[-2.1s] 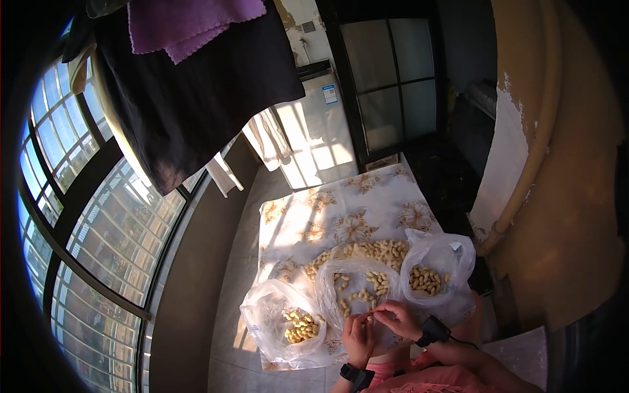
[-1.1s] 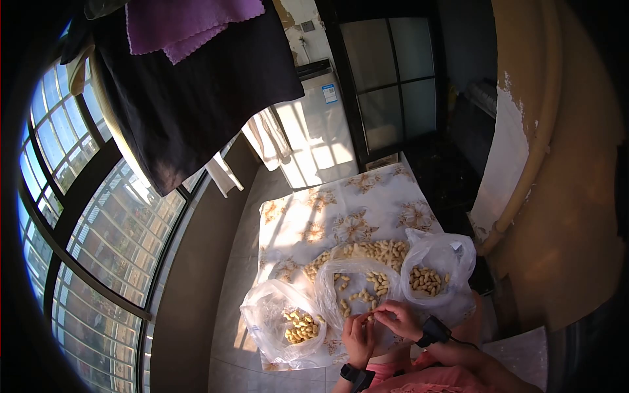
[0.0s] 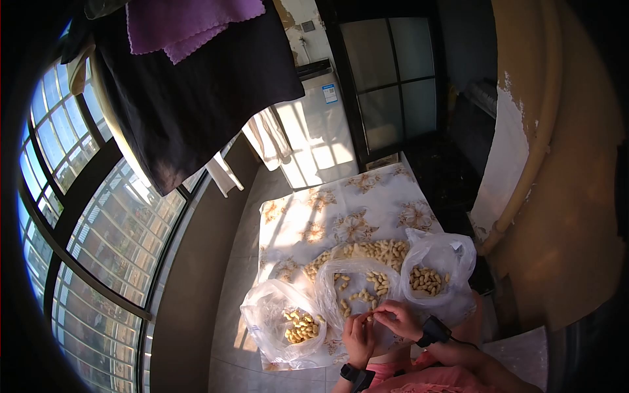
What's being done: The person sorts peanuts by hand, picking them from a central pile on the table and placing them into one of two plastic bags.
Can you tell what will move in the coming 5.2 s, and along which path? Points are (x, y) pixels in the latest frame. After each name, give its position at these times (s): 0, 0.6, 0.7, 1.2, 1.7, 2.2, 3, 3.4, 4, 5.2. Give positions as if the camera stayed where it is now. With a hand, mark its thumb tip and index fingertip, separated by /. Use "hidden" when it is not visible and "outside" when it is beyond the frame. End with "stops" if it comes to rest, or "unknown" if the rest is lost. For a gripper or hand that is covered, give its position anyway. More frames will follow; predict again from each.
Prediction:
peanut in shell: (370, 317) (369, 319) (370, 319) (368, 318) (367, 318) (368, 317) (368, 317) (368, 316) (368, 316) (359, 328)
left hand: (371, 320)/(369, 314) (371, 320)/(369, 314) (371, 320)/(369, 314) (368, 321)/(367, 314) (367, 321)/(365, 317) (369, 320)/(365, 317) (368, 321)/(366, 317) (367, 322)/(366, 317) (367, 321)/(366, 317) (358, 329)/(353, 327)

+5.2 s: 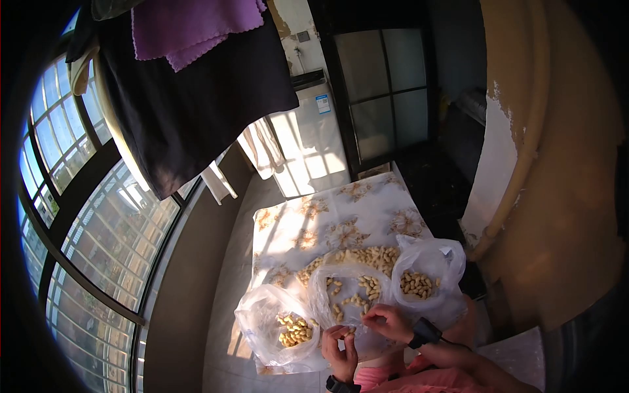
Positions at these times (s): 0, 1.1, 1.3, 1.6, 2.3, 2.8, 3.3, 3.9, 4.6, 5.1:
peanut in shell: (352, 330) (280, 338) hidden hidden hidden hidden hidden hidden hidden hidden
left hand: (351, 331)/(346, 329) (281, 340)/(278, 338) (279, 337)/(276, 335) (288, 335)/(278, 326) (398, 340)/(403, 336) (397, 341)/(404, 331) (403, 345)/(406, 336) (404, 344)/(405, 340) (404, 345)/(399, 348) (402, 356)/(393, 358)
right hand: (366, 323)/(365, 319) (368, 321)/(367, 319) (368, 321)/(368, 317) (369, 322)/(369, 316) (359, 312)/(361, 308) (356, 312)/(357, 307) (359, 311)/(360, 307) (359, 310)/(359, 305) (361, 312)/(363, 308) (360, 315)/(364, 311)

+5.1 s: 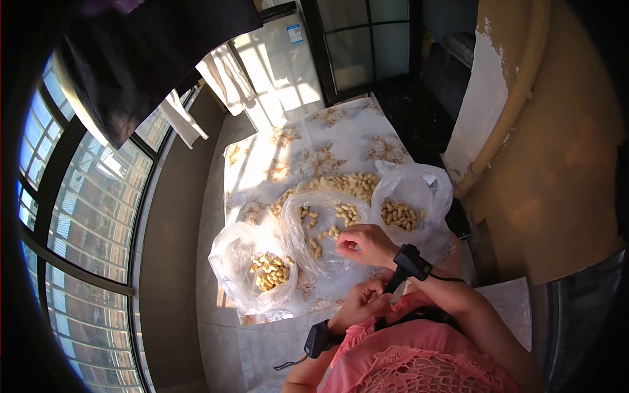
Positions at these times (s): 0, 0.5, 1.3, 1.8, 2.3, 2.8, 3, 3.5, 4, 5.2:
left hand: (388, 298)/(378, 300) (388, 297)/(378, 301) (388, 285)/(391, 280) (369, 276)/(370, 260) (325, 232)/(327, 228) (324, 235)/(324, 231) (323, 239)/(319, 230) (329, 237)/(316, 218) (342, 243)/(337, 222) (338, 226)/(342, 224)
right hand: (339, 250)/(343, 245) (337, 251)/(341, 246) (327, 259)/(328, 254) (326, 266)/(326, 261) (341, 242)/(336, 230) (347, 238)/(341, 227) (347, 239)/(343, 222) (345, 245)/(348, 213) (345, 251)/(344, 221) (339, 239)/(333, 225)

